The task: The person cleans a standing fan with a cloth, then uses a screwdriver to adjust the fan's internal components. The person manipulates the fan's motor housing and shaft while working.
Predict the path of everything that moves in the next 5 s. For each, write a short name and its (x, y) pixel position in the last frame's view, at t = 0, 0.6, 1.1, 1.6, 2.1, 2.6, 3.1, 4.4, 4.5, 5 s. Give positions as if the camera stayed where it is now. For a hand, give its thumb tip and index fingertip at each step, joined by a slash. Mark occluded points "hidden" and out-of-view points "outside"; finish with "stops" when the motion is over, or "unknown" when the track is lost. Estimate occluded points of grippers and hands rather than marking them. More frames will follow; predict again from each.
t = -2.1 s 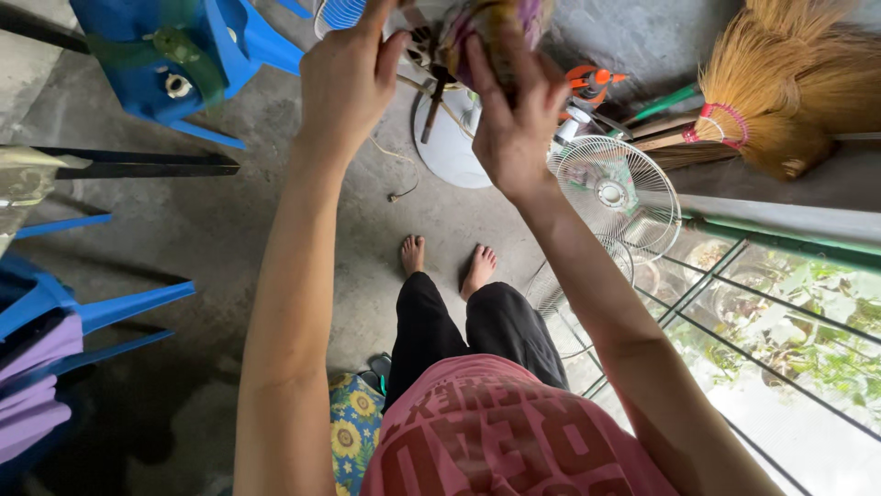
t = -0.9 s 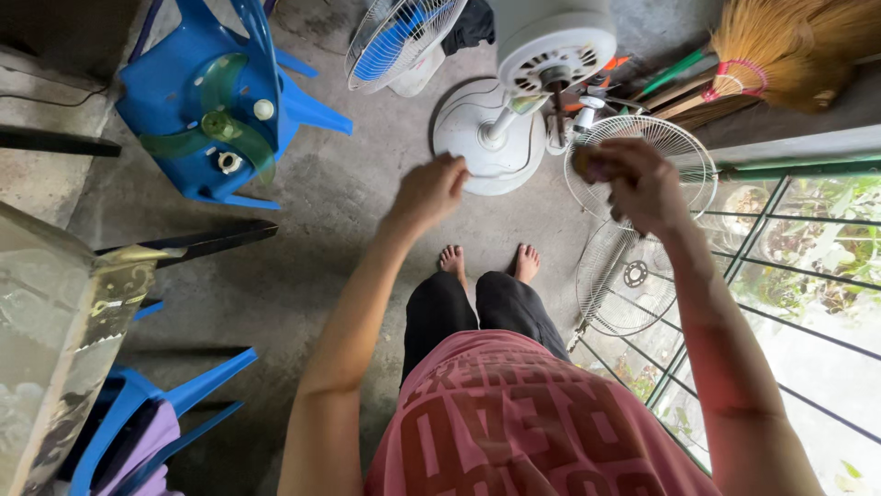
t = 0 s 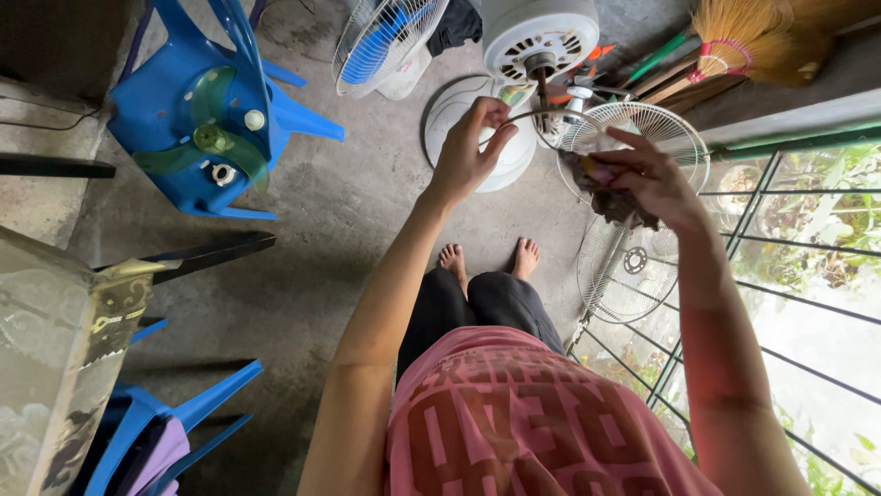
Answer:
purple and yellow cloth: (610, 187) (555, 5) (581, 3) (570, 139) (586, 210) (596, 262) (750, 236) (702, 103) (701, 83) outside
white standing fan: (526, 72) (503, 68) (520, 51) (532, 58) (525, 80) (525, 80) (525, 80) (525, 80) (525, 80) outside
fan power cord: (551, 113) (507, 107) (507, 107) (530, 103) (546, 137) (595, 209) (567, 180) outside outside outside
left hand: (514, 128)/(503, 110) outside outside (492, 20)/outside (494, 152)/(496, 151) (584, 216)/(580, 202) (436, 187)/(430, 191) outside outside (506, 2)/outside
right hand: (625, 174)/(613, 143) (532, 80)/(506, 60) (585, 45)/(558, 27) (580, 141)/(561, 113) (599, 221)/(595, 220) (625, 241)/(616, 201) (787, 233)/(774, 209) (732, 79)/(716, 59) (729, 58)/(716, 34) outside

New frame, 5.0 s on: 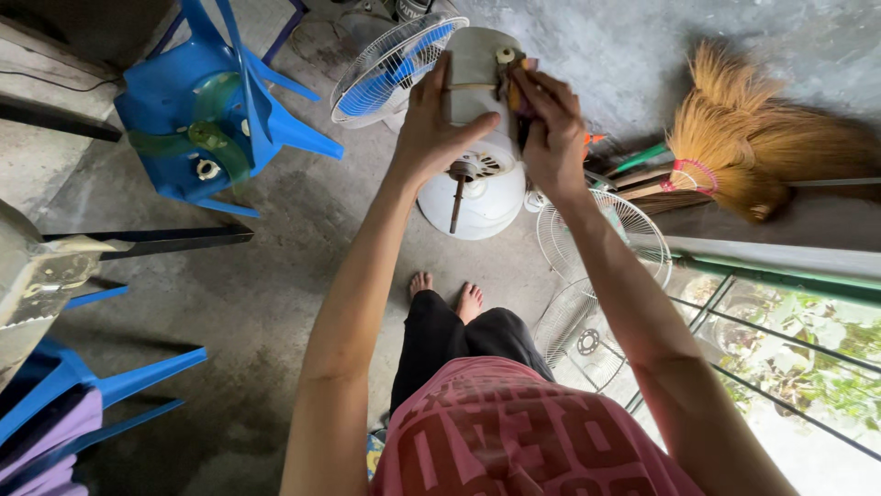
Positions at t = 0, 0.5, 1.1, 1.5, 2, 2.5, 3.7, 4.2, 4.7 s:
purple and yellow cloth: (520, 94) (544, 72) (543, 110) (475, 5) (436, 74) (439, 74) (536, 96) (590, 123) (606, 194)
white standing fan: (479, 117) (484, 110) (494, 126) (473, 121) (507, 130) (516, 135) (504, 131) (508, 147) (497, 183)
fan power cord: (475, 85) (485, 73) (495, 113) (487, 98) (519, 126) (518, 133) (490, 148) (521, 126) (528, 110)
left hand: (496, 121)/(439, 48) (496, 123)/(453, 46) (488, 160)/(460, 71) (488, 153)/(440, 107) (525, 150)/(480, 124) (517, 148)/(471, 124) (498, 154)/(467, 95) (498, 124)/(486, 83) (466, 133)/(474, 110)
right hand: (544, 116)/(521, 70) (526, 101)/(541, 82) (532, 148)/(554, 116) (525, 60)/(539, 23) (459, 101)/(481, 95) (470, 114)/(491, 101) (561, 120)/(564, 99) (610, 116)/(601, 109) (623, 184)/(627, 157)

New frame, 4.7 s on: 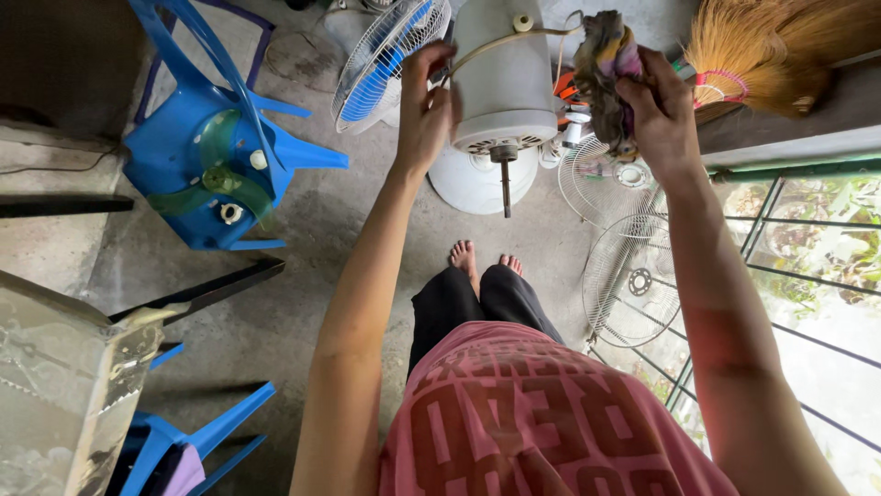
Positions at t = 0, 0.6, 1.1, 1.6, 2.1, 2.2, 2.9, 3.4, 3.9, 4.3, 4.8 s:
purple and yellow cloth: (607, 76) (717, 145) (788, 214) (829, 264) (810, 378) (786, 390) (744, 401) outside hidden hidden hidden
yellow and black screwdriver: hidden hidden hidden hidden outside outside (738, 424) (810, 391) outside outside outside
white standing fan: (498, 103) (498, 103) (498, 103) (498, 103) (498, 103) (498, 103) (498, 103) (498, 103) (498, 103) (498, 103) outside
fan power cord: (507, 39) (585, 96) (580, 223) (608, 226) (637, 228) (643, 229) (643, 229) hidden hidden hidden hidden
left hand: (450, 84)/(451, 57) (555, 99)/(572, 71) (670, 155)/(660, 150) (678, 220)/(673, 200) (663, 326)/(673, 325) (654, 340)/(662, 340) (641, 365)/(661, 362) (665, 327)/(677, 324) (614, 116)/(602, 66) (621, 1)/outside outside
right hand: (628, 82)/(624, 52) (711, 156)/(707, 125) (741, 211)/(739, 174) (722, 268)/(718, 249) (667, 334)/(680, 332) (659, 350)/(670, 349) (649, 422)/(651, 418) (730, 404)/(727, 385) (754, 193)/(785, 161) (697, 75)/(722, 39) (673, 72)/(690, 31)

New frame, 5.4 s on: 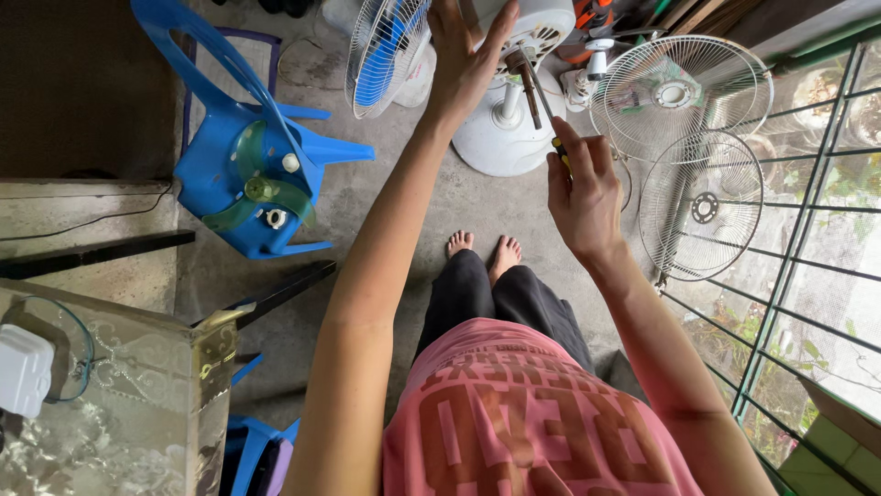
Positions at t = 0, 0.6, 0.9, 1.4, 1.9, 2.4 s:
yellow and black screwdriver: (552, 124) (538, 122) (536, 122) (526, 123) (525, 126) (532, 121)
white standing fan: (518, 55) (519, 48) (524, 43) (524, 43) (517, 36) (520, 35)
left hand: (516, 16)/outside (522, 10)/outside (527, 9)/outside (526, 9)/outside (518, 3)/outside outside
right hand: (554, 154)/(559, 117) (545, 150)/(553, 117) (543, 148)/(551, 119) (542, 151)/(541, 127) (537, 140)/(549, 109) (539, 136)/(550, 108)

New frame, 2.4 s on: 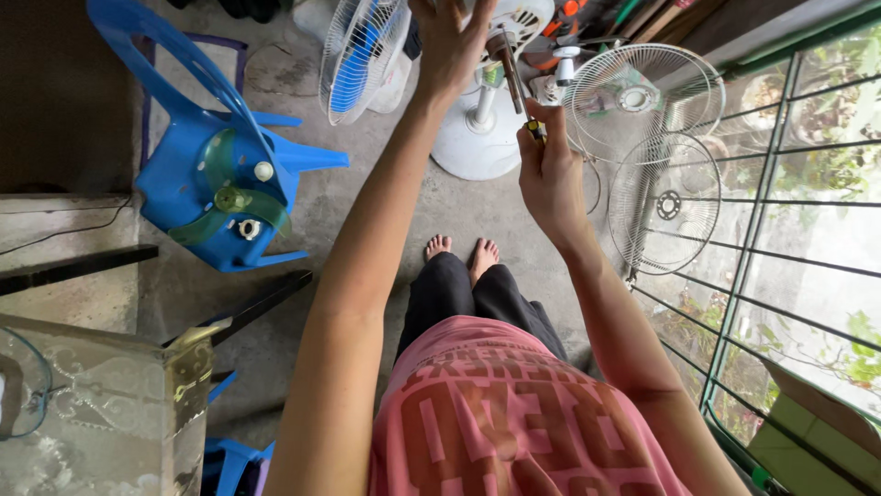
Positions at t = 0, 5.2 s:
right hand: (523, 137)/(532, 110) (542, 137)/(551, 100)

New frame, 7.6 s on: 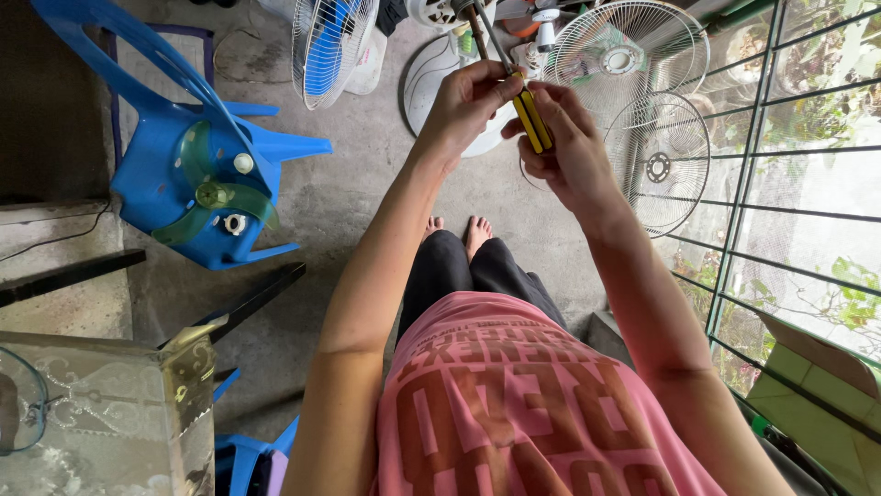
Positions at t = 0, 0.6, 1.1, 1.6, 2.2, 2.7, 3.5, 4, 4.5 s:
yellow and black screwdriver: (518, 87) (515, 87) (516, 85) (517, 116) (519, 107) (517, 109) (521, 102) (517, 105) (517, 96)
left hand: (522, 83)/(525, 85) (524, 86)/(519, 95) (498, 67)/(493, 82) (534, 108)/(513, 123) (442, 7)/outside (441, 4)/outside (442, 5)/outside (444, 6)/outside (473, 68)/(462, 61)
right hand: (533, 101)/(527, 86) (526, 106)/(531, 88) (521, 110)/(542, 78) (538, 135)/(532, 116) (522, 129)/(524, 112) (520, 132)/(528, 107) (523, 128)/(536, 94) (524, 123)/(511, 115) (525, 125)/(531, 90)

